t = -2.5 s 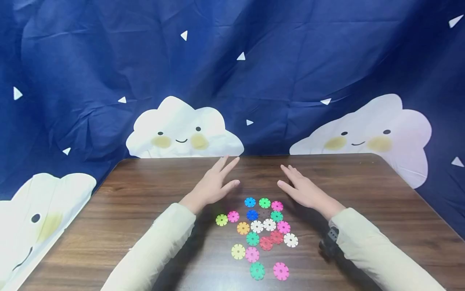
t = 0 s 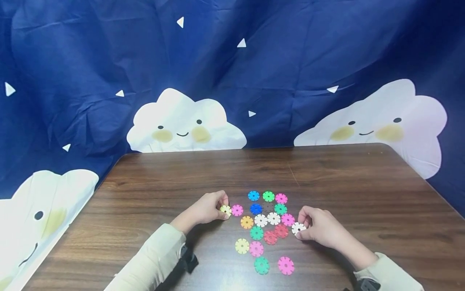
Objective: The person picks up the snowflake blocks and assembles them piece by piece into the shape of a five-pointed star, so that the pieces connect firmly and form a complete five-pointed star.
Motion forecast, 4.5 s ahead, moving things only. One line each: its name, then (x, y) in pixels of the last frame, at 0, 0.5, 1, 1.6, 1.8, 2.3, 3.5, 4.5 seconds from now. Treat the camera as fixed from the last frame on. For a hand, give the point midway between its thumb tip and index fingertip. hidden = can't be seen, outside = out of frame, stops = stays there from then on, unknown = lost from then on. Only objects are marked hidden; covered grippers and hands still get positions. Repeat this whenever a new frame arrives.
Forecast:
yellow snowflake block: (226, 212) (225, 210) (236, 207) (249, 207) (254, 210) (258, 214) (261, 227) (251, 214)
white snowflake block: (299, 229) (300, 223) (296, 215) (282, 208) (276, 209) (271, 209) (271, 221) (259, 205)
left hand: (232, 212) (233, 208) (243, 203) (257, 202) (262, 204) (266, 208) (269, 220) (258, 206)
right hand: (304, 231) (304, 226) (297, 216) (283, 206) (279, 207) (273, 207) (275, 228) (282, 215)

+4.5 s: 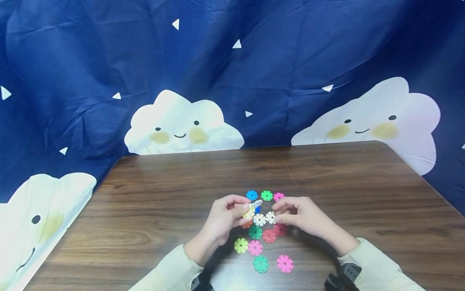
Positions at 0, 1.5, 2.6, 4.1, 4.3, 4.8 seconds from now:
yellow snowflake block: (249, 213) (248, 207) (250, 210) (260, 214) stops
white snowflake block: (256, 205) (252, 198) (255, 201) (266, 205) stops
pink snowflake block: hidden (285, 218) (286, 212) (273, 211) (272, 212) (269, 214)
left hand: (256, 205) (254, 201) (256, 206) (265, 212) stops
right hand: (280, 214) (288, 219) (285, 212) (276, 213) (275, 215) (272, 216)

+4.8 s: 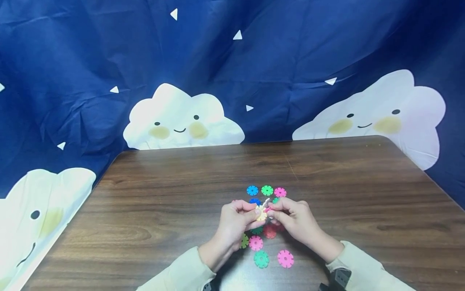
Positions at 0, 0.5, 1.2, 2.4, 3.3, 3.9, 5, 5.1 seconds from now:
yellow snowflake block: (261, 213) (263, 211) (299, 183) (331, 177) stops
white snowflake block: (266, 204) (268, 201) (308, 177) (339, 171) stops
pink snowflake block: (270, 210) (273, 207) (312, 181) (342, 175) stops
left hand: (265, 210) (268, 207) (247, 206) (242, 205) stops
right hand: (273, 212) (276, 208) (313, 184) (346, 177) (316, 172) (284, 189) stops

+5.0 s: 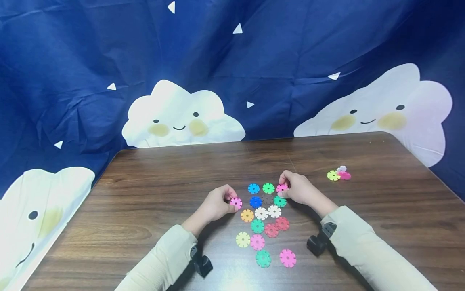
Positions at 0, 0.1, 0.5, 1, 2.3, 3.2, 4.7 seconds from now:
pink snowflake block: (235, 203) (236, 205) (237, 203) (225, 189) (249, 194) (253, 194) (247, 195)
pink snowflake block: (282, 188) (282, 188) (284, 186) (287, 182) (263, 189) (261, 189) (254, 190)
left hand: (241, 205) (241, 206) (241, 202) (232, 187) (256, 188) (258, 190) (251, 190)
right hand: (286, 189) (286, 189) (284, 188) (289, 183) (265, 190) (262, 189) (279, 186)

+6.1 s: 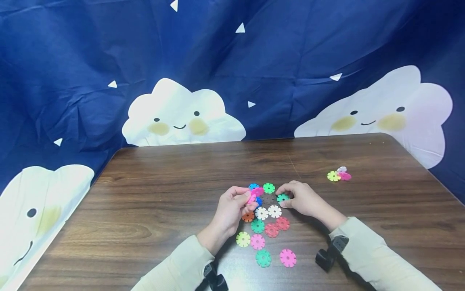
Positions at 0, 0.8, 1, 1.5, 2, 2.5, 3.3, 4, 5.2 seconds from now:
pink snowflake block: (251, 198) (251, 198) (252, 198) (254, 198) (256, 200) (255, 203) (259, 199) (288, 189) (336, 189)
pink snowflake block: (258, 192) (258, 190) (257, 191) (259, 190) (261, 192) (261, 194) (266, 191) (297, 184) (345, 183)
green snowflake block: (283, 199) (282, 195) (279, 194) (271, 197) (267, 198) (266, 201) (270, 195) (300, 189) (348, 188)
left hand: (256, 193) (255, 193) (256, 193) (258, 195) (259, 196) (260, 199) (260, 196) (249, 209) (251, 239)
right hand: (283, 199) (286, 193) (284, 193) (276, 195) (273, 197) (271, 200) (274, 197) (305, 190) (352, 189)

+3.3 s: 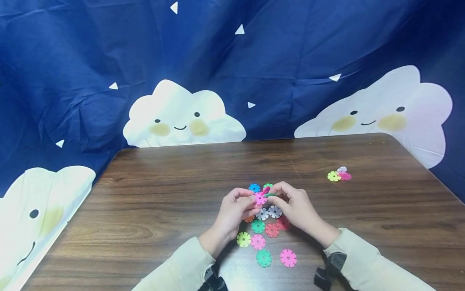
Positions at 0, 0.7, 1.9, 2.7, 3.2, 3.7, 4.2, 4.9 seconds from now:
pink snowflake block: (259, 199) (288, 190) (336, 189) stops
pink snowflake block: (266, 191) (297, 184) (345, 183) stops
green snowflake block: (270, 195) (300, 189) (348, 188) (348, 191) stops
yellow snowflake block: (243, 239) (243, 239) (243, 238) (243, 236) (242, 236) (242, 232) (238, 216) (250, 203)
red snowflake block: (283, 224) (283, 224) (283, 224) (283, 224) (281, 223) (280, 222) (277, 219) (269, 199)
left hand: (260, 196) (249, 209) (251, 239) (251, 238) (251, 237) (250, 233) (248, 216) (258, 200)
right hand: (275, 197) (305, 190) (352, 189) (324, 186) (288, 219) (287, 224) (280, 219) (273, 199)

